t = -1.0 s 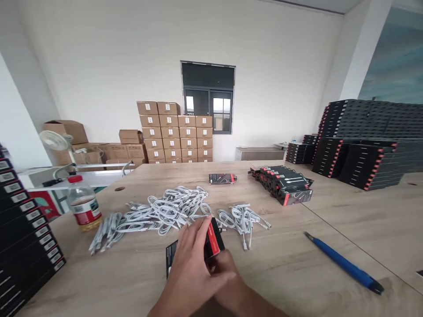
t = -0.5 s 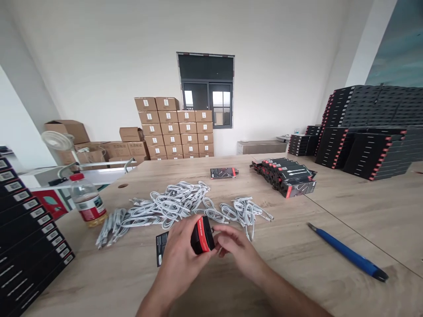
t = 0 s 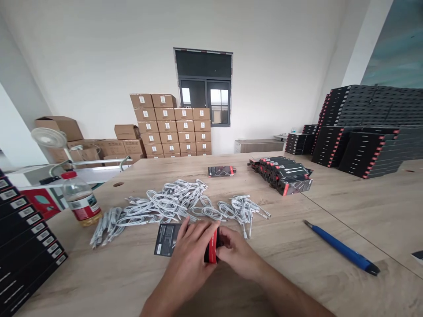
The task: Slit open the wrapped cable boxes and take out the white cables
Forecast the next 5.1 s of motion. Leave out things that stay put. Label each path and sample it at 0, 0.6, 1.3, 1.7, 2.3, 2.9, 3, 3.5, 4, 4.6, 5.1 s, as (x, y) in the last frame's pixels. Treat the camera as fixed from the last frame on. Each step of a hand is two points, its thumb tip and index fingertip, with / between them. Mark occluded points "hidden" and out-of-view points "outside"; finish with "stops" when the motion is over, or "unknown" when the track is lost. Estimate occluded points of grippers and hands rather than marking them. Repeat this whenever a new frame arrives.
black and red cable box: (187, 242) (188, 245) (189, 243) (189, 242) (189, 241) (200, 237) (197, 236) (196, 239) (179, 241) (187, 237) (184, 237)
left hand: (204, 256)/(223, 224) (206, 260)/(222, 231) (207, 256)/(222, 231) (209, 253)/(221, 227) (207, 253)/(224, 229) (219, 245)/(223, 223) (217, 244)/(221, 222) (219, 241)/(215, 218) (206, 239)/(213, 218) (211, 239)/(218, 220) (206, 239)/(212, 217)
right hand: (217, 253)/(208, 242) (218, 250)/(208, 243) (218, 252)/(207, 243) (216, 253)/(207, 242) (216, 250)/(208, 240) (220, 242)/(219, 239) (218, 239)/(217, 237) (224, 225)/(218, 224) (218, 235)/(210, 230) (223, 233)/(221, 233) (228, 212)/(230, 226)

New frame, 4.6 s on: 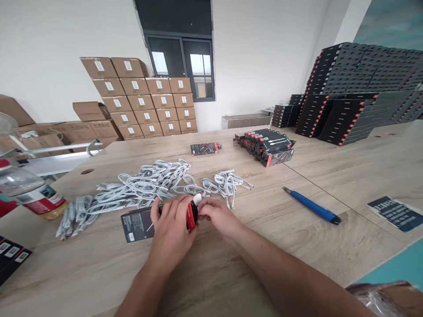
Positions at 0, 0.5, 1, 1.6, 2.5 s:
black and red cable box: (160, 220) (158, 220) (143, 232) (142, 241) (153, 223)
coiled white cable: hidden (192, 214) (193, 211) (203, 183) hidden
left hand: (189, 218)/(195, 199) (184, 218)/(188, 197) (177, 222)/(184, 199) (178, 228)/(183, 203) (182, 209)/(168, 185)
right hand: (200, 211)/(199, 211) (204, 190)/(208, 204) (210, 205)/(206, 203) (222, 183)/(221, 185) (190, 215)/(186, 192)

